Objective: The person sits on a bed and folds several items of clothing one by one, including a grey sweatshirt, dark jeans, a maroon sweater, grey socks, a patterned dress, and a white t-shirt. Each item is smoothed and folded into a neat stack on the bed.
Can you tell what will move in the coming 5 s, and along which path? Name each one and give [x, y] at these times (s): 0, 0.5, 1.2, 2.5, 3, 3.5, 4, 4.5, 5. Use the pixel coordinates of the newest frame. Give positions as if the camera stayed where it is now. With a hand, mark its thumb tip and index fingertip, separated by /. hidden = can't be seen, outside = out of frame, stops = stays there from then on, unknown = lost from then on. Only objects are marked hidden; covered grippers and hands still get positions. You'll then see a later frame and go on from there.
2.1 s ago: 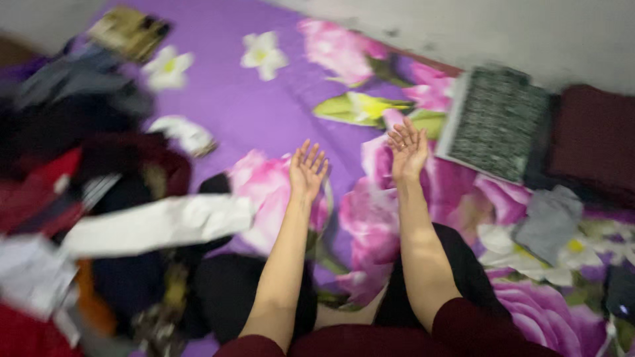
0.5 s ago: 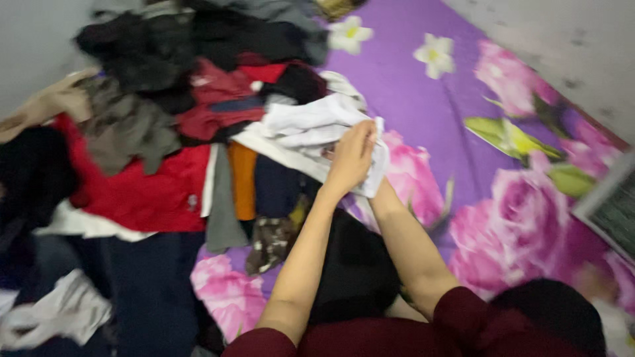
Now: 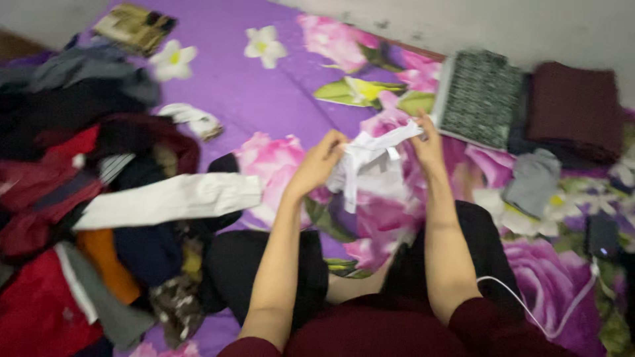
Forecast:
small white printed t-shirt: [369, 162] [374, 154] [366, 156] [371, 154] [375, 168] [398, 170] [372, 174] [362, 183] [340, 192]
left hand: [344, 149]/[346, 142] [323, 98]/[320, 97] [352, 202]/[353, 201] [360, 192]/[361, 192] [350, 160]/[351, 158] [351, 187]/[352, 180] [373, 186]/[378, 184] [343, 147]/[351, 144] [309, 142]/[318, 139]
right hand: [405, 132]/[408, 124] [425, 109]/[430, 99] [372, 204]/[373, 200] [363, 204]/[365, 192] [370, 218]/[374, 218] [424, 133]/[411, 131] [373, 157]/[364, 157] [368, 157]/[359, 159] [365, 214]/[361, 216]

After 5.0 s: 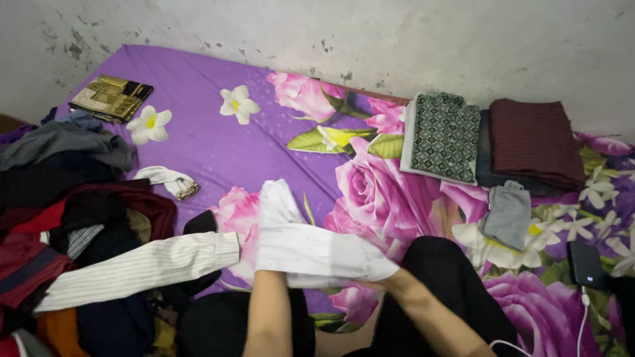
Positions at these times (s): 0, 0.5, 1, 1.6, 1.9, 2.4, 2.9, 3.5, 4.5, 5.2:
small white printed t-shirt: [316, 252] [372, 224] [349, 190] [357, 164] [330, 201] [332, 201] [330, 196] [328, 189] [322, 240] [324, 234]
left hand: [278, 206]/[286, 202] [331, 253]/[334, 249] [280, 180]/[281, 174] [286, 133]/[282, 117] [301, 210]/[295, 199] [313, 237]/[295, 230] [279, 214]/[283, 209] [275, 188]/[282, 183] [265, 210]/[259, 202] [269, 184]/[266, 179]
right hand: [344, 270]/[342, 272] [389, 202]/[377, 204] [427, 174]/[415, 172] [424, 199]/[429, 190] [347, 233]/[349, 231] [377, 215]/[383, 214] [414, 193]/[412, 192] [410, 167]/[411, 168] [363, 183]/[369, 185] [366, 178]/[364, 178]

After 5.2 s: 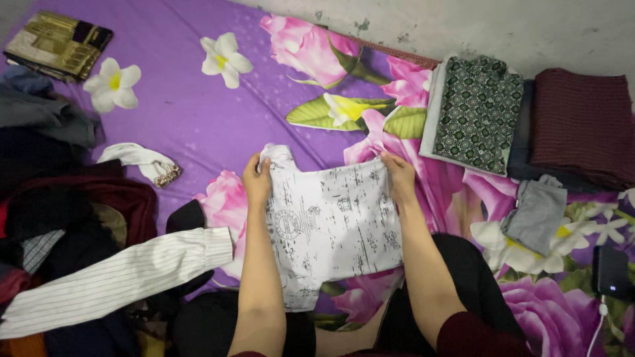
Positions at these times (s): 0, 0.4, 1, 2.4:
small white printed t-shirt: [330, 222] [326, 213] [327, 214] [328, 203]
left hand: [267, 160]/[263, 152] [259, 160]/[251, 149] [275, 175]/[266, 156] [272, 246]/[271, 242]
right hand: [384, 158]/[381, 157] [379, 154]/[386, 150] [370, 177]/[375, 158] [399, 226]/[400, 220]

